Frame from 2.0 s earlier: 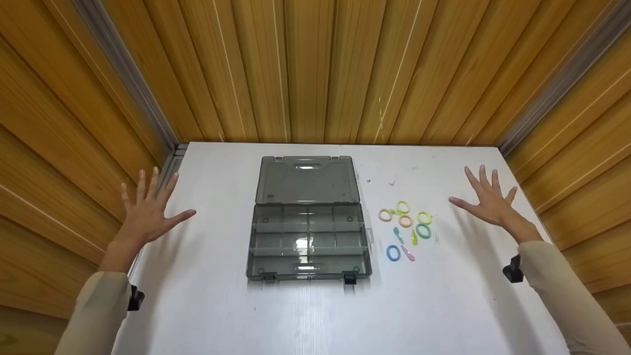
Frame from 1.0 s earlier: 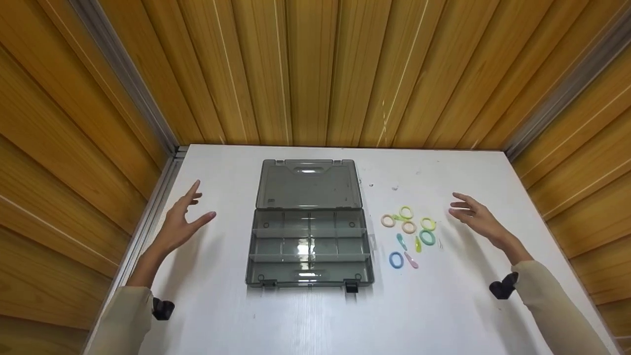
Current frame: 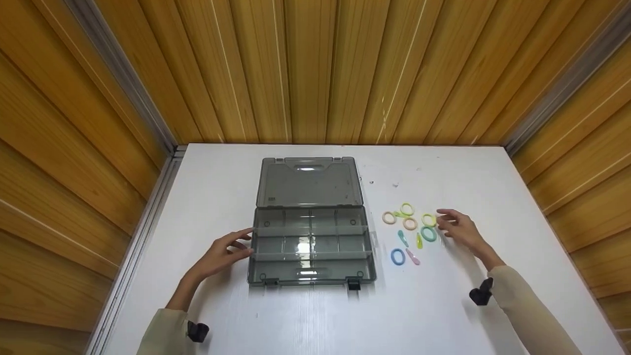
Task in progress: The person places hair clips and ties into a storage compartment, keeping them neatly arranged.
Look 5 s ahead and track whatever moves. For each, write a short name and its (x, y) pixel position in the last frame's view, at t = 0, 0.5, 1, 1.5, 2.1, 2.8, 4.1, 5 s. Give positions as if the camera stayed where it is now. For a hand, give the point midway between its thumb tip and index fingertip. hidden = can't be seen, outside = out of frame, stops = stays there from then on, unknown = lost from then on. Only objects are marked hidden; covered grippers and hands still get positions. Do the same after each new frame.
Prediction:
yellow hair tie: (429, 220) (429, 220) (432, 221) (432, 218) (404, 213) (350, 218) (288, 240) (263, 250)
right hand: (443, 219) (439, 219) (442, 219) (442, 216) (415, 213) (360, 219) (298, 241) (273, 248)

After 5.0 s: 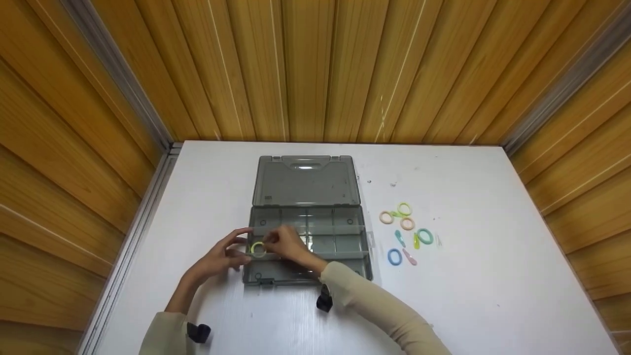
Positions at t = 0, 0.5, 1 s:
right hand: (268, 247) (281, 236) (340, 194)

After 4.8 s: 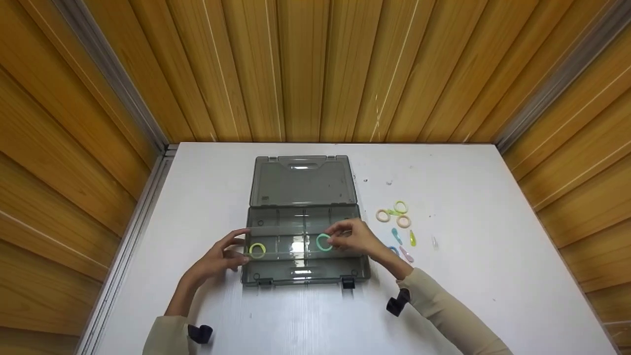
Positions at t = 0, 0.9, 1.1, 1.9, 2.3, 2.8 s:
mint green hair tie: (324, 242) (279, 246) (275, 247) stops
right hand: (332, 242) (288, 246) (284, 247) (300, 239) (349, 232) (394, 238)

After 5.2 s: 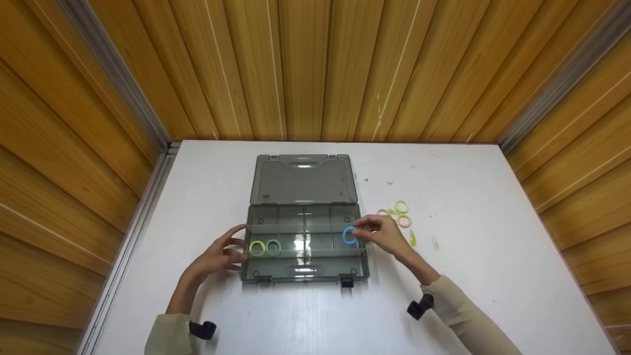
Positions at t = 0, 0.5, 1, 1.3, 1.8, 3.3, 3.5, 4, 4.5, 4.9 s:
blue hair tie: (350, 235) (324, 235) (299, 241) (293, 245) stops
right hand: (360, 233) (332, 237) (307, 241) (299, 245) (299, 245) (396, 204) (411, 207) (412, 218) stops

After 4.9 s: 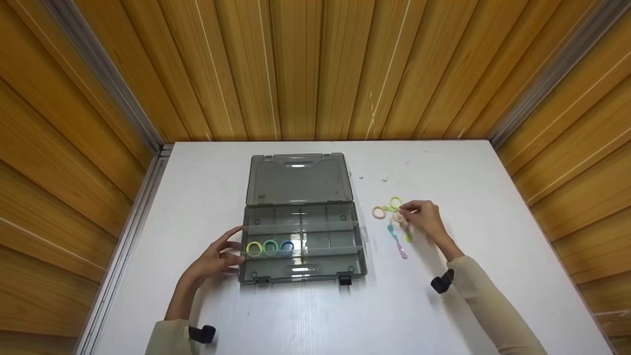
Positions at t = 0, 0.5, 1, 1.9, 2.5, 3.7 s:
peach hair tie: (399, 217) (363, 225) (338, 234) (300, 245) stops
right hand: (407, 213) (372, 222) (347, 234) (308, 245) (311, 245) (387, 205)

